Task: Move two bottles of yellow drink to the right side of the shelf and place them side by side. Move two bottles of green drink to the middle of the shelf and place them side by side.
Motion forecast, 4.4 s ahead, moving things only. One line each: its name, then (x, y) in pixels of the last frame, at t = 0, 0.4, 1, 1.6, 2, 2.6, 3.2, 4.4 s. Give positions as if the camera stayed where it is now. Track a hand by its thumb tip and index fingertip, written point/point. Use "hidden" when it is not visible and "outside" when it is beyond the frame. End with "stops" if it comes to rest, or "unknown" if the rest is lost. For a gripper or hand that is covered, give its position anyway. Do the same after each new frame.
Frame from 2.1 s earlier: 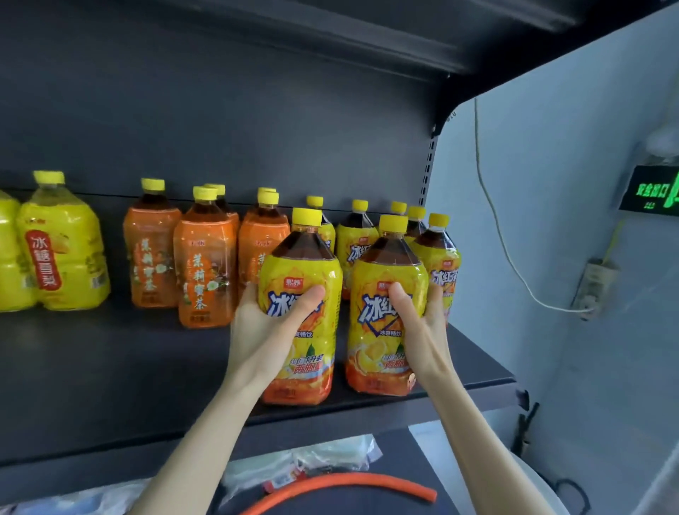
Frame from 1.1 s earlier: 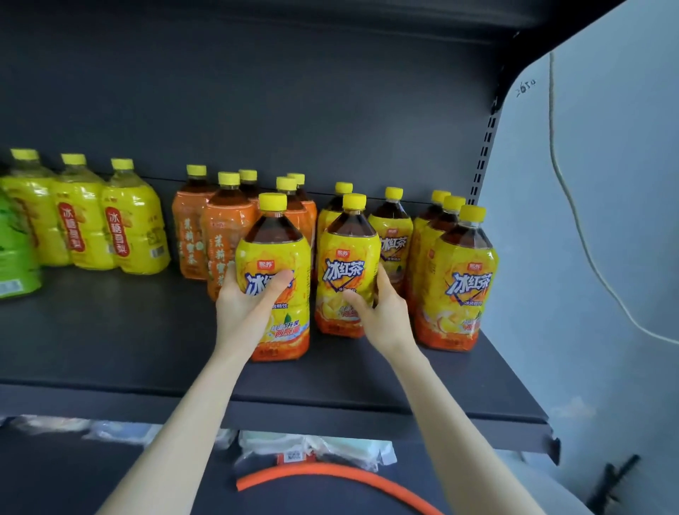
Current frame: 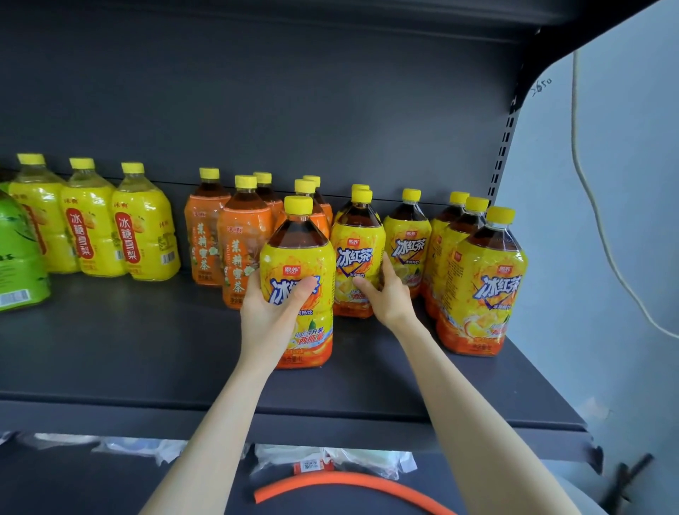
yellow-label iced black tea bottle: (297, 287) (334, 296) (414, 283) (418, 269) (415, 263) (418, 260) (365, 270) hidden
left hand: (308, 277)/(287, 260) (319, 281)/(308, 251) (405, 274)/(395, 224) (406, 266)/(407, 224) (405, 266)/(405, 226) (399, 251)/(395, 229) (54, 324)/(72, 322) outside
right hand: (355, 274)/(386, 250) (363, 334)/(375, 294) (411, 331)/(430, 291) (411, 335)/(428, 298) (402, 327)/(425, 291) (409, 317)/(420, 293) (170, 304)/(179, 295) outside

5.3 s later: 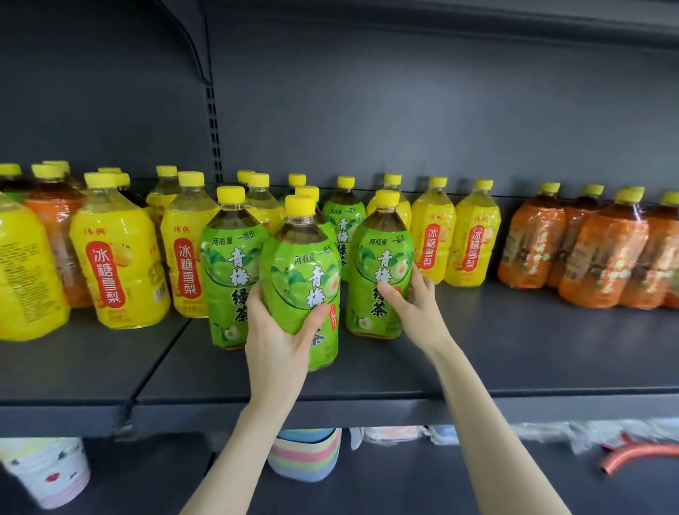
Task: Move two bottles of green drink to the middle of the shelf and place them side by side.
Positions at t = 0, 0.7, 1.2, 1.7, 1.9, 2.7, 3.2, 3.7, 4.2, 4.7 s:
green plum tea bottle: (380, 271) (352, 246) (350, 246) (336, 228) stops
green plum tea bottle: (301, 289) (302, 286) (301, 285) (349, 289) (367, 286) (379, 273) (354, 268) stops
green plum tea bottle: (324, 228) (324, 228) (324, 228) (324, 228) (305, 254) (318, 261) (291, 285) (292, 283) (293, 285) (297, 292)
left hand: (329, 307)/(268, 275) (327, 303)/(264, 275) (324, 309)/(265, 277) (329, 297)/(314, 270) (323, 277)/(302, 256) (330, 259)/(300, 226) (295, 281)/(257, 249) (292, 286)/(254, 248) (294, 285)/(254, 247) (251, 294)/(234, 262)
right hand: (379, 282)/(393, 255) (347, 257)/(367, 243) (358, 254)/(371, 244) (359, 290)/(355, 275) (379, 291)/(373, 272) (386, 271)/(389, 258) (356, 265)/(360, 252) (355, 264)/(356, 252) (355, 262)/(370, 249) (301, 307)/(323, 282)

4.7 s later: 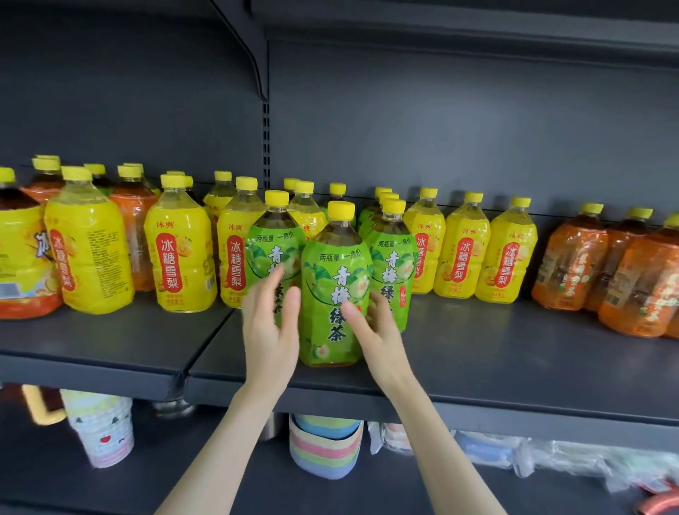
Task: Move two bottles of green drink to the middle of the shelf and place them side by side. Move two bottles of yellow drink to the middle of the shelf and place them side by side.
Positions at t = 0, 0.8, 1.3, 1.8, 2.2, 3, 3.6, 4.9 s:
green plum tea bottle: (335, 289) (269, 279) (175, 267) (169, 251) (169, 251) (169, 251) (169, 251) hidden
green plum tea bottle: (273, 260) (200, 266) (123, 263) (124, 266) (124, 266) (124, 266) (124, 266) hidden
yellow pear drink bottle: (307, 218) (307, 218) (307, 218) (307, 218) (301, 248) (235, 285) (195, 282) (541, 313)
yellow pear drink bottle: hidden (224, 222) (224, 222) (224, 222) (224, 222) (224, 222) (256, 245) (626, 317)
left hand: (295, 287)/(281, 258) (201, 271)/(184, 248) (124, 267)/(109, 251) (150, 285)/(111, 258) (224, 266)/(176, 230) (251, 301)/(200, 266) (212, 298)/(161, 268) (568, 323)/(504, 288)
right hand: (338, 304)/(358, 284) (282, 290)/(295, 276) (191, 280)/(228, 262) (270, 248)/(310, 236) (283, 247)/(327, 230) (287, 255)/(261, 267) (248, 242)/(272, 229) (631, 301)/(612, 289)

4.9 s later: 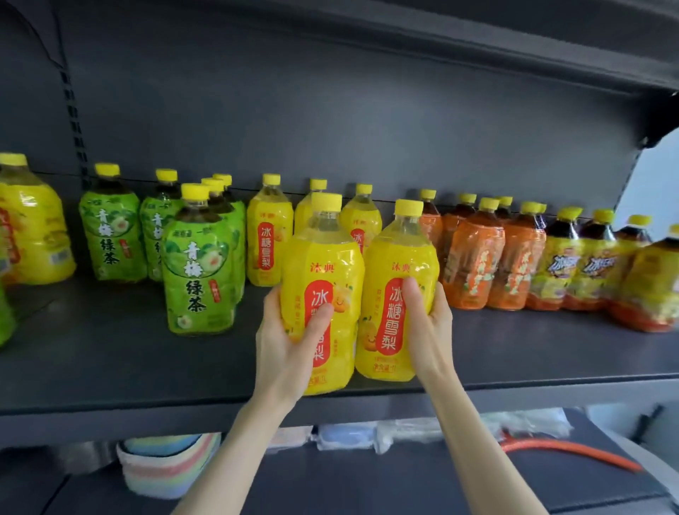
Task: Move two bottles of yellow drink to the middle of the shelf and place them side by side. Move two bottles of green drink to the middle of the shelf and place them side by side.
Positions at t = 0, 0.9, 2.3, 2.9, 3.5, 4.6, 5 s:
yellow pear drink bottle: (320, 297) (323, 281) (384, 274) (375, 267) (373, 267) (334, 267) (334, 267)
yellow pear drink bottle: (398, 295) (369, 254) (352, 239) stops
left hand: (327, 307)/(299, 274) (335, 291)/(302, 261) (391, 272)/(353, 242) (358, 249)/(354, 242) (356, 247)/(365, 244) outside outside
right hand: (405, 279)/(404, 268) (371, 248)/(373, 243) (398, 269)/(393, 250) (404, 251)/(393, 243) (397, 250)/(378, 248) (22, 327)/(51, 309) outside

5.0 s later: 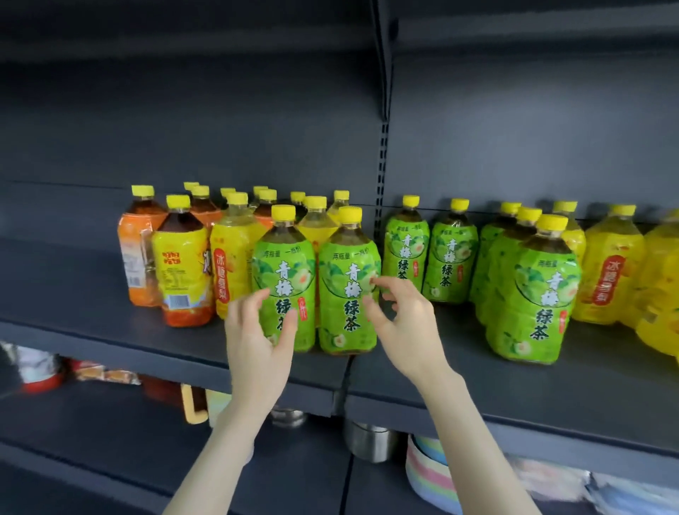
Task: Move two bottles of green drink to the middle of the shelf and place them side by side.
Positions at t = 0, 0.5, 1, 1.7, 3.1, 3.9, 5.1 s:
green plum tea bottle: (348, 284) (348, 283) (415, 293) (415, 269) (407, 245) stops
green plum tea bottle: (283, 281) (285, 280) (332, 288) (357, 283) (391, 285) (405, 278) (400, 276)
left hand: (296, 308)/(273, 290) (300, 280)/(272, 266) (344, 293)/(323, 271) (374, 282)/(348, 265) (377, 275)/(378, 266) (378, 261)/(395, 254) (327, 284)/(330, 280)
right hand: (362, 295)/(369, 282) (331, 272)/(359, 259) (403, 285)/(422, 275) (405, 253)/(434, 247) (411, 279)/(413, 268) (415, 274)/(413, 259) (390, 283)/(390, 278)

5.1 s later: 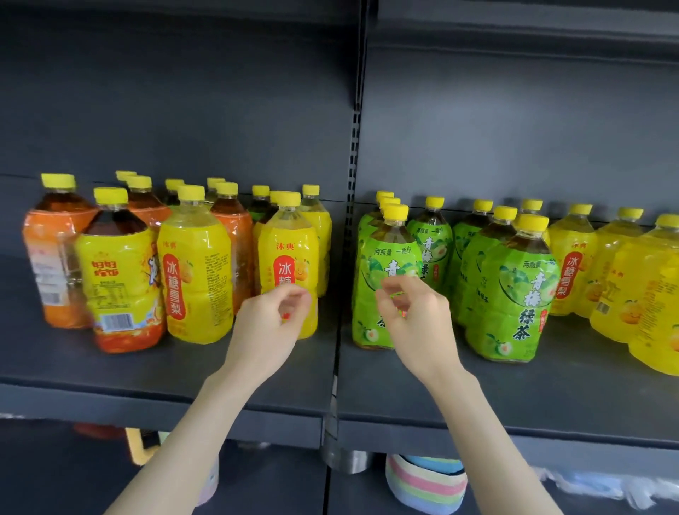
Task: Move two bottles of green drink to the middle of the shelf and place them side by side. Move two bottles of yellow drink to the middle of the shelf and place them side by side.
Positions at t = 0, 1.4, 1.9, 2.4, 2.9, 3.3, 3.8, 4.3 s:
yellow pear drink bottle: (195, 268) (201, 267) (256, 299) outside (655, 340) (634, 329) (629, 327) (626, 328)
yellow pear drink bottle: (289, 265) (270, 279) (363, 323) outside outside outside (622, 304) (572, 279)
left hand: (309, 294)/(311, 289) (212, 283)/(188, 255) (255, 307)/(253, 265) outside/(625, 385) (669, 349)/(609, 307) (655, 336)/(589, 305) outside/(565, 305) (669, 354)/(576, 312)
right hand: (380, 290)/(378, 284) (245, 279)/(296, 265) (347, 310)/(381, 296) outside outside outside (629, 318)/(615, 293) (573, 290)/(576, 278)

